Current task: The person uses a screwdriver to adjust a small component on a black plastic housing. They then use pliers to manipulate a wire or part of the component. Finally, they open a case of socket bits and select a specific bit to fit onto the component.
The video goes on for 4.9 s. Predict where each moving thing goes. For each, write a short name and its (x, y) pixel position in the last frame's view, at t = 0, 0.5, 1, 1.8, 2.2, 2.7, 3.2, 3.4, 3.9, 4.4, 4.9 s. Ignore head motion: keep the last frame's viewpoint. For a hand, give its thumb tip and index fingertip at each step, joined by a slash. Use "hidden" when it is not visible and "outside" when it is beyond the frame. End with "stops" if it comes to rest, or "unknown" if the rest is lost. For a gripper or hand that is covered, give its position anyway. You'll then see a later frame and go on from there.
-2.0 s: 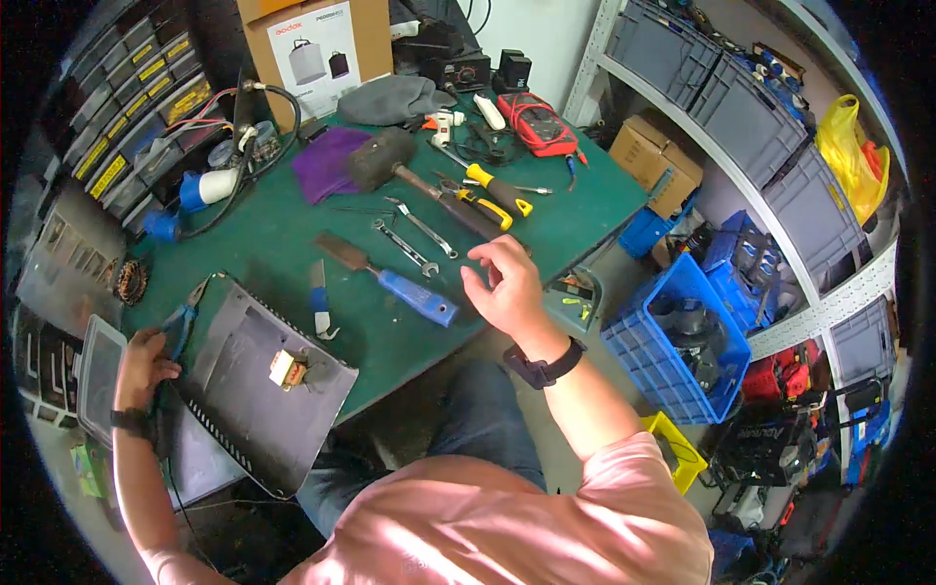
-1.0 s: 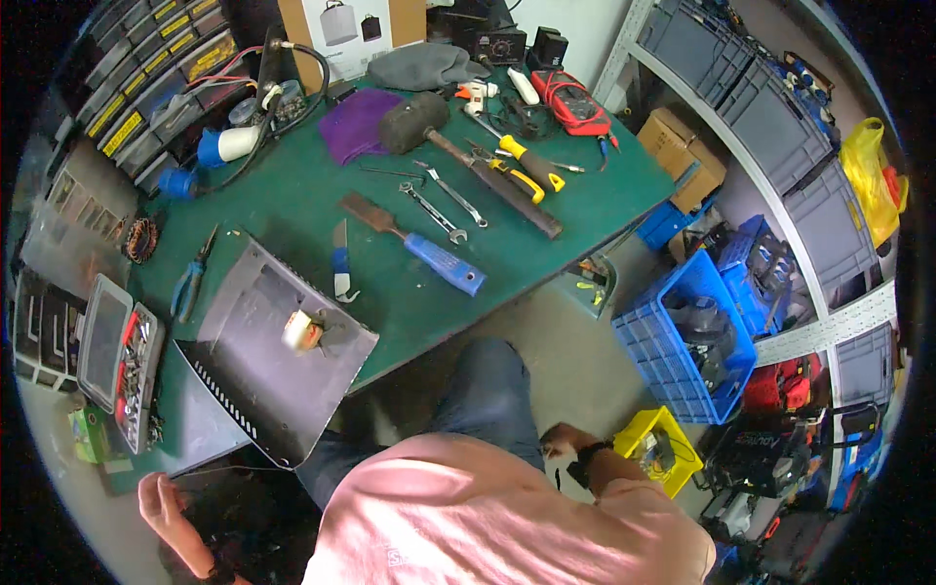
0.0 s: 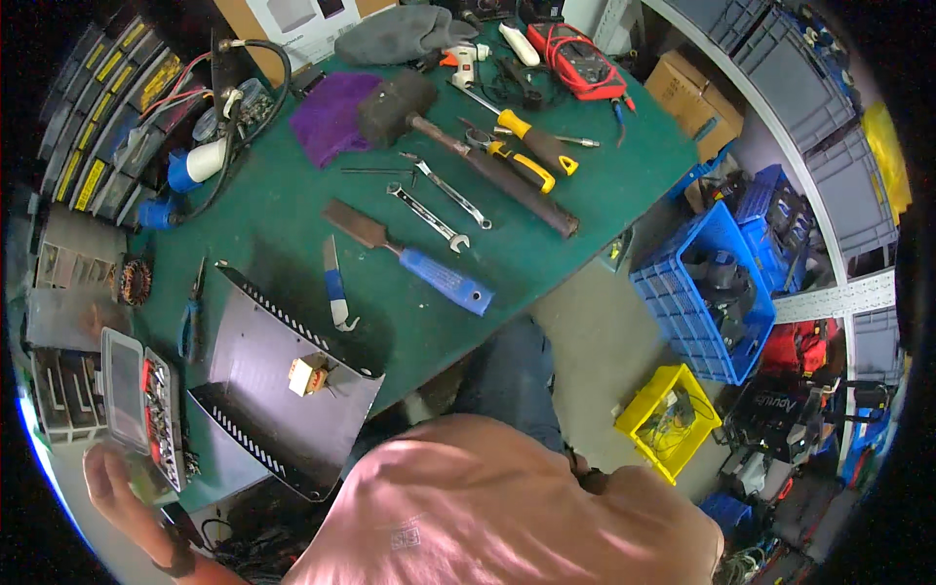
left hand: (107, 453)/(107, 446) (56, 398)/(55, 385) (78, 427)/(78, 415) (131, 480)/(130, 476) (184, 511)/(180, 506) (203, 521)/(202, 521) (201, 510)/(202, 509) (197, 500)/(196, 501) (166, 476)/(160, 476) (159, 450)/(150, 433) (146, 414)/(144, 405)
right hand: (563, 458)/(567, 455) (547, 469)/(553, 468) (553, 476)/(556, 473) (576, 459)/(579, 456) (587, 441)/(589, 437) (608, 404)/(609, 400) (539, 344)/(531, 332) (499, 406)/(481, 392) (508, 416)/(485, 405) (504, 423)/(477, 411) (500, 436)/(471, 421)

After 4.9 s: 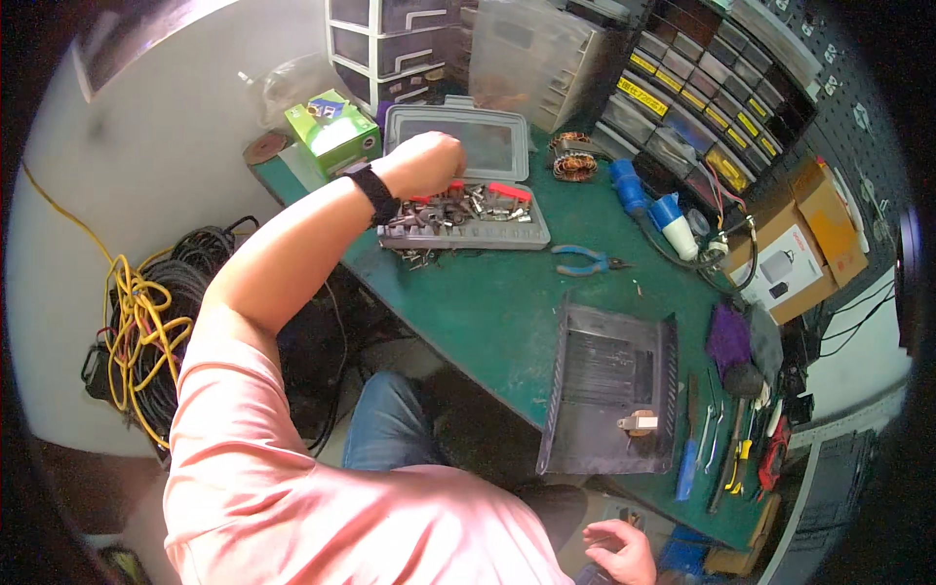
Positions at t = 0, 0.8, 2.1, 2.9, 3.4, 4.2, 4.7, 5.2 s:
black housing with small transformer: (610, 389) (610, 389) (607, 393) (673, 404) (669, 416) (648, 425) stops
grey socket case with clear lid: (465, 181) (465, 181) (458, 176) (537, 205) (561, 313) (546, 323) stops
red bit holder strip: (509, 192) (509, 192) (509, 192) (509, 192) (509, 192) (509, 192) (509, 192) (604, 367)
left hand: (442, 176)/(449, 173) (394, 184)/(393, 175) (371, 205)/(381, 210) (410, 239)/(429, 236) (458, 330)/(472, 326) (453, 345)/(448, 333) (425, 268)/(417, 261) (451, 265)/(441, 260)
right hand: (589, 552)/(590, 529) (589, 555)/(590, 530) (659, 421)/(665, 427) (709, 428)/(703, 446) (704, 441)/(699, 456) (711, 441)/(710, 441) (635, 394)/(638, 382) (602, 363)/(622, 367)

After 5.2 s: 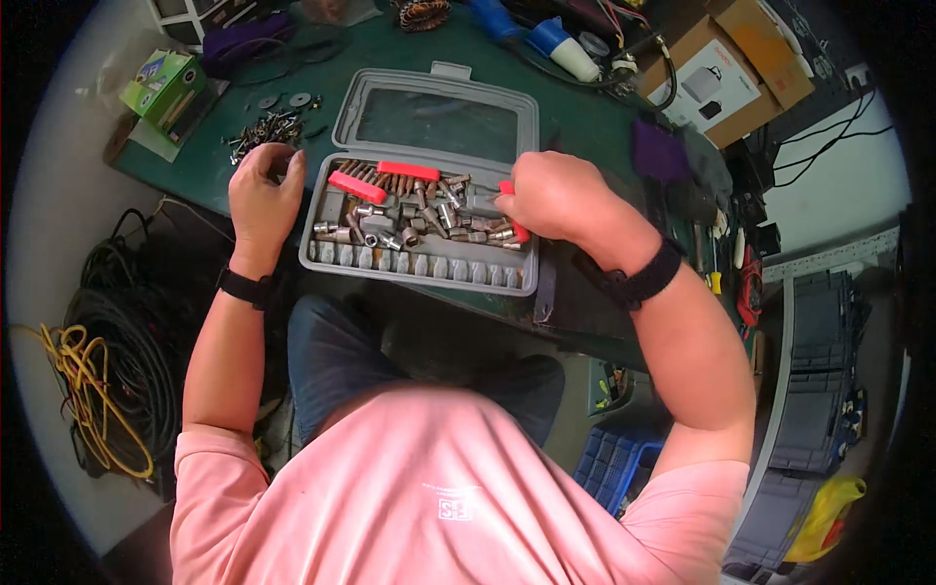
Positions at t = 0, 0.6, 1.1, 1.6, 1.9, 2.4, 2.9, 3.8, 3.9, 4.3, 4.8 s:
red bit holder strip: (513, 211) (490, 174) (481, 150) (488, 176) (489, 180) stops
steel socket bit: hidden hidden hidden hidden hidden hidden hidden (572, 138) (574, 143) (489, 195) (460, 171)
right hand: (505, 204)/(533, 204) (495, 167)/(511, 170) (495, 144)/(494, 149) (485, 169)/(493, 162) (461, 169)/(455, 164) (475, 163)/(474, 167) (473, 176)/(471, 171) (594, 108)/(577, 147) (594, 114)/(581, 155) (501, 175)/(521, 186) (471, 168)/(478, 157)

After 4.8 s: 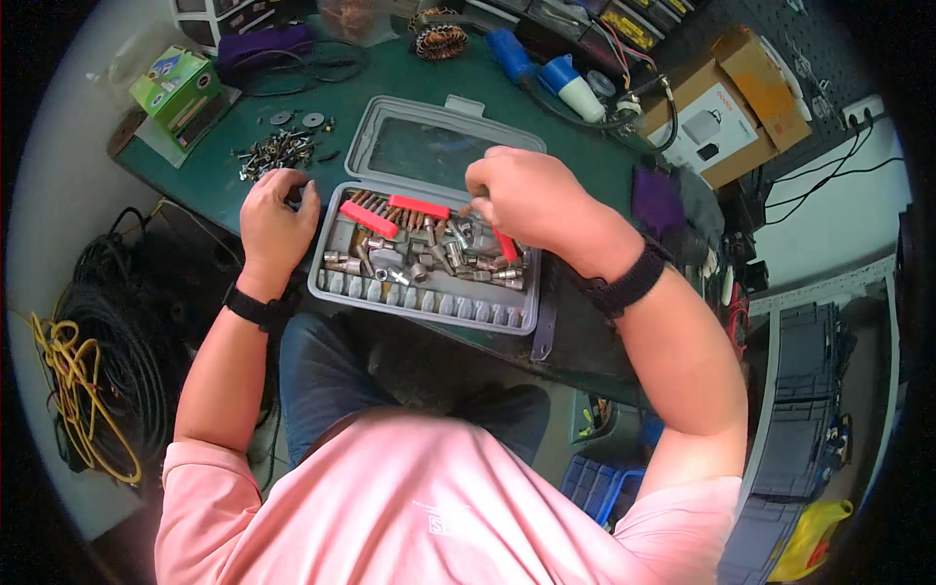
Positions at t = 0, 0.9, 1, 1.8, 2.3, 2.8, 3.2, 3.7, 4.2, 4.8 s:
small steel socket bit with hex shank: hidden hidden hidden hidden (371, 257) (609, 249) (619, 320) stops
right hand: (481, 207)/(487, 196) (405, 231)/(401, 228) (396, 231)/(393, 229) (385, 254)/(376, 249) (373, 250)/(364, 248) (614, 269)/(607, 246) (634, 325)/(634, 317) (621, 316)/(621, 308) stops

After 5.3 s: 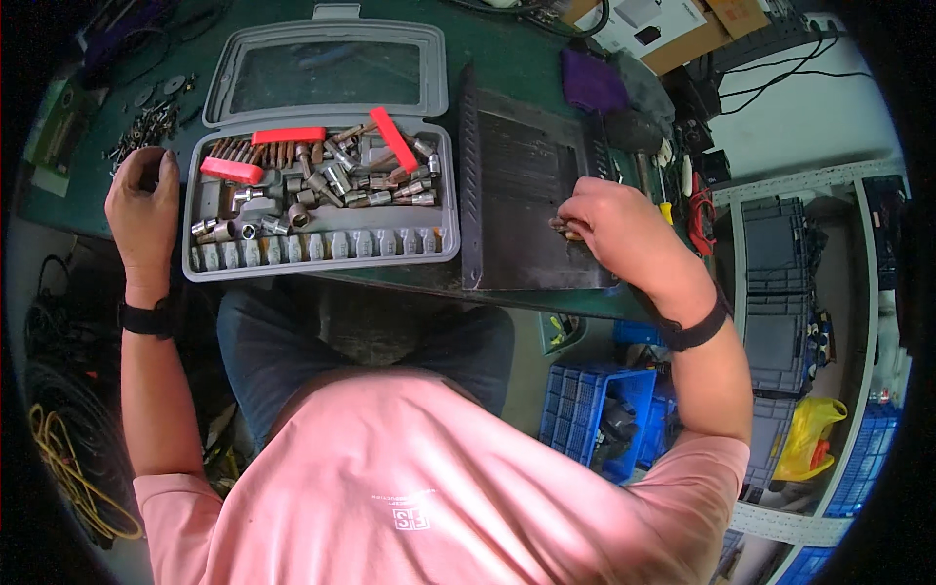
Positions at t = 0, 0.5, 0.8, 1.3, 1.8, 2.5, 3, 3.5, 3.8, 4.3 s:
red bit holder strip: (393, 139) (393, 139) (393, 139) (393, 139) (393, 139) (393, 139) (395, 134) (388, 93) (366, 69) (370, 83)
small steel socket bit with hex shank: (563, 225) (560, 224) (563, 226) (562, 222) (375, 371) (329, 371) (321, 370) (323, 367) (313, 365) (310, 359)
left hand: (166, 154)/(161, 155) (166, 154)/(161, 157) (170, 154)/(163, 153) (160, 151)/(157, 153) (327, 364)/(331, 333) (322, 387)/(324, 374) (315, 384)/(316, 373) (317, 380)/(317, 373) (309, 381)/(309, 372) (306, 372)/(306, 367)
right hand: (574, 222)/(577, 224) (566, 218)/(573, 215) (568, 220)/(575, 218) (575, 213)/(580, 210) (420, 375)/(405, 364) (451, 157)/(450, 144) (415, 148)/(431, 141) (413, 100)/(421, 102) (390, 69)/(397, 73) (267, 176)/(294, 151)

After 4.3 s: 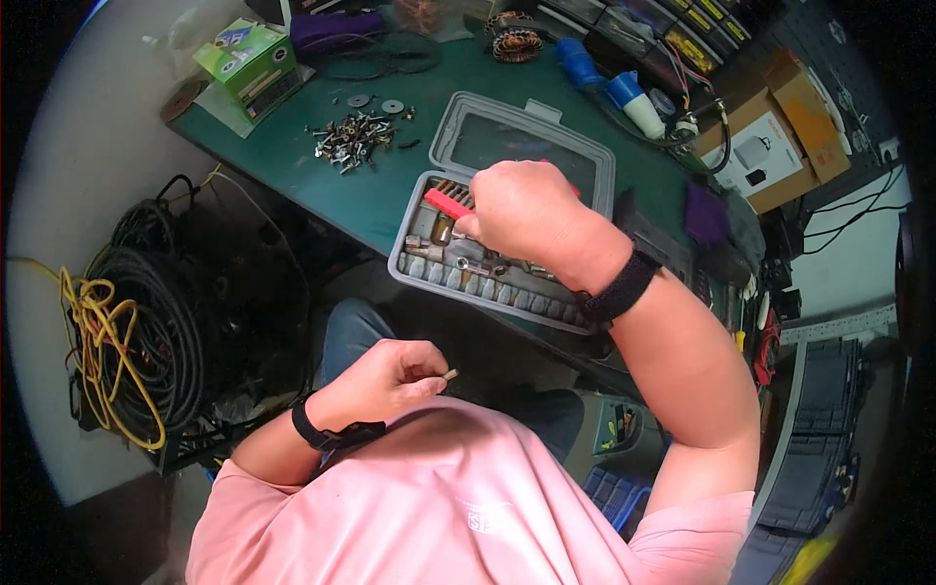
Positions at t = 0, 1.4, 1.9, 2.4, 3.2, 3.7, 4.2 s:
red bit holder strip: (452, 206) (477, 151) stops
red bit holder strip: hidden (498, 202) (528, 135) (526, 137) stops
small steel socket bit with hex shank: (449, 376) (429, 373) (421, 371) (419, 370) stops
left hand: (442, 385)/(442, 381) (421, 382)/(421, 378) (414, 382)/(414, 378) stops
right hand: (472, 224)/(495, 214) (517, 209)/(519, 196) (540, 140)/(545, 131) (506, 183)/(497, 174) (502, 188)/(492, 188) (498, 194)/(493, 195) (466, 225)/(461, 214)

